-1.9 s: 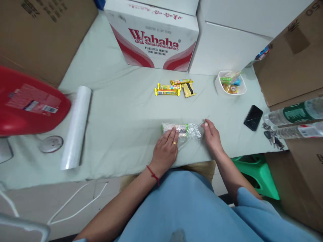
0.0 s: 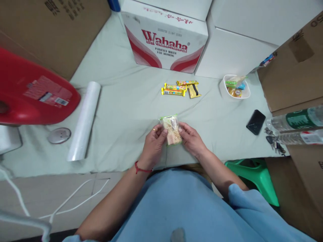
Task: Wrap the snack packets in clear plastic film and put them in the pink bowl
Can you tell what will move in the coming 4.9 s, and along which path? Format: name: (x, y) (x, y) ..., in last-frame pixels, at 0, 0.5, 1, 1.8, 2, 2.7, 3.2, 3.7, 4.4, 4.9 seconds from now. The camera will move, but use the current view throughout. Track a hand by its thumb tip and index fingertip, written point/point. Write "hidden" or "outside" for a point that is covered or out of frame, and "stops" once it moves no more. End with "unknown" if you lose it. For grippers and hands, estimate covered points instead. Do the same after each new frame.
green cracker packet in clear film: (172, 130) (228, 106) (238, 84) (240, 87) stops
roll of clear plastic film: (85, 121) (85, 121) (85, 121) (85, 121) (82, 116) (129, 124) (152, 113) (163, 116) (174, 117) (176, 117)
left hand: (167, 128)/(166, 123) (167, 136)/(167, 132) (156, 147)/(160, 144) (132, 147)/(140, 148) (91, 140)/(92, 135) (133, 147)/(129, 148) (145, 144)/(146, 131) (149, 137)/(158, 133) (162, 145)/(164, 134) (163, 146)/(166, 135)
right hand: (179, 127)/(174, 122) (226, 108)/(228, 107) (241, 87)/(242, 91) (218, 115)/(216, 109) (218, 117)/(217, 110) (184, 125)/(182, 125) (156, 123)/(158, 136) (159, 131)/(166, 135) (163, 137)/(166, 146) (172, 138)/(168, 143)

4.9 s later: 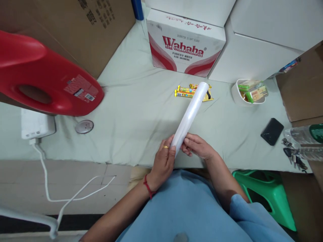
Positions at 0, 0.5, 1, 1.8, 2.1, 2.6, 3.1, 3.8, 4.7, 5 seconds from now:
roll of clear plastic film: (188, 119) (185, 132) (184, 127) (187, 130) (187, 133) (188, 136) (186, 137) (187, 138) (187, 143) (185, 148)
left hand: (174, 146)/(177, 136) (176, 142)/(181, 153) (176, 143)/(179, 153) (176, 146)/(177, 155) (174, 147)/(176, 158) (176, 150)/(175, 160) (173, 151)/(175, 162) (175, 153)/(174, 164) (174, 158)/(173, 170) (170, 160)/(173, 178)
right hand: (183, 139)/(178, 143) (180, 137)/(181, 147) (184, 133)/(184, 140) (181, 135)/(184, 142) (185, 139)/(184, 143) (184, 138)/(186, 137) (190, 138)/(184, 138) (197, 127)/(191, 132) (202, 123)/(196, 124) (202, 132)/(194, 123)

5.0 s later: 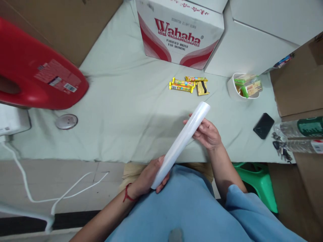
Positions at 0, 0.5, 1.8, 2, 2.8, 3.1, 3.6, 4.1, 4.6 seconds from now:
roll of clear plastic film: (180, 144) (183, 142) (188, 148) (189, 150) (172, 146) (174, 141) (174, 140) stops
left hand: (165, 156)/(168, 173) (168, 155)/(168, 169) (177, 177)/(174, 164) (178, 183)/(176, 169) (160, 154)/(166, 175) (162, 151)/(171, 169) (172, 139)/(176, 149) (169, 139)/(175, 149) (169, 137)/(177, 148)
right hand: (197, 127)/(190, 118) (192, 125)/(189, 118) (199, 132)/(199, 130) (205, 132)/(201, 124) (190, 124)/(184, 113) (187, 124)/(180, 115) (175, 124)/(173, 128) (179, 128)/(173, 124) (175, 131)/(173, 129)

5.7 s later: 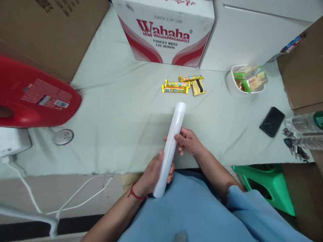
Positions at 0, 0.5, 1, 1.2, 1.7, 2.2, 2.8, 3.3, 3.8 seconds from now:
roll of clear plastic film: (170, 149) (168, 155) (165, 154) (165, 154) (164, 154) (160, 157) (159, 162) (158, 163) (156, 163)
left hand: (164, 149)/(174, 164) (163, 155)/(168, 175) (161, 153)/(167, 171) (160, 154)/(165, 173) (160, 156)/(161, 172) (156, 158)/(157, 176) (157, 160)/(157, 182) (156, 162)/(155, 181) (150, 163)/(152, 183)
right hand: (174, 136)/(170, 136) (176, 130)/(174, 130) (175, 130)/(172, 130) (182, 126)/(174, 128) (187, 122)/(179, 126) (184, 122)/(175, 127) (184, 122)/(177, 123) (184, 121)/(176, 123) (186, 124)/(175, 119)

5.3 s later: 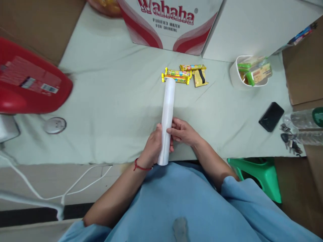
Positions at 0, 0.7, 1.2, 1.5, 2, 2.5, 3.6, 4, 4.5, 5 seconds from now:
roll of clear plastic film: (167, 121) (168, 118) (162, 121) (159, 116) (159, 118) (155, 110) (147, 108) (132, 99) (149, 106) (148, 109)
left hand: (160, 122)/(172, 138) (161, 122)/(174, 136) (157, 121)/(172, 133) (155, 121)/(166, 130) (156, 120)/(166, 131) (153, 116)/(162, 127) (142, 112)/(154, 128) (140, 112)/(148, 125) (145, 109)/(152, 125) (144, 110)/(151, 126)
right hand: (166, 130)/(163, 125) (172, 134)/(164, 122) (169, 135)/(161, 119) (163, 146)/(155, 125) (163, 151)/(154, 124) (162, 149)/(155, 116) (166, 142)/(154, 122) (155, 149)/(156, 142) (164, 139)/(158, 146) (165, 143)/(157, 148)

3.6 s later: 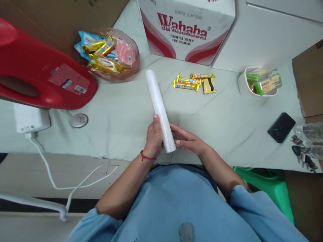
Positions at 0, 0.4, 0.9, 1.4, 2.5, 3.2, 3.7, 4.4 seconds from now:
roll of clear plastic film: (160, 111) (149, 102) (162, 109) (161, 111) (142, 124) (155, 124) (154, 124) (163, 128)
left hand: (156, 114)/(164, 129) (155, 114)/(159, 126) (159, 111)/(163, 126) (158, 112)/(162, 127) (148, 125)/(141, 137) (156, 123)/(155, 137) (153, 122)/(156, 136) (153, 121)/(168, 127)
right hand: (175, 143)/(165, 124) (164, 149)/(164, 143) (174, 140)/(166, 147) (174, 144)/(165, 149) (189, 131)/(191, 136) (155, 134)/(164, 138) (165, 119)/(166, 128) (163, 120)/(172, 130)

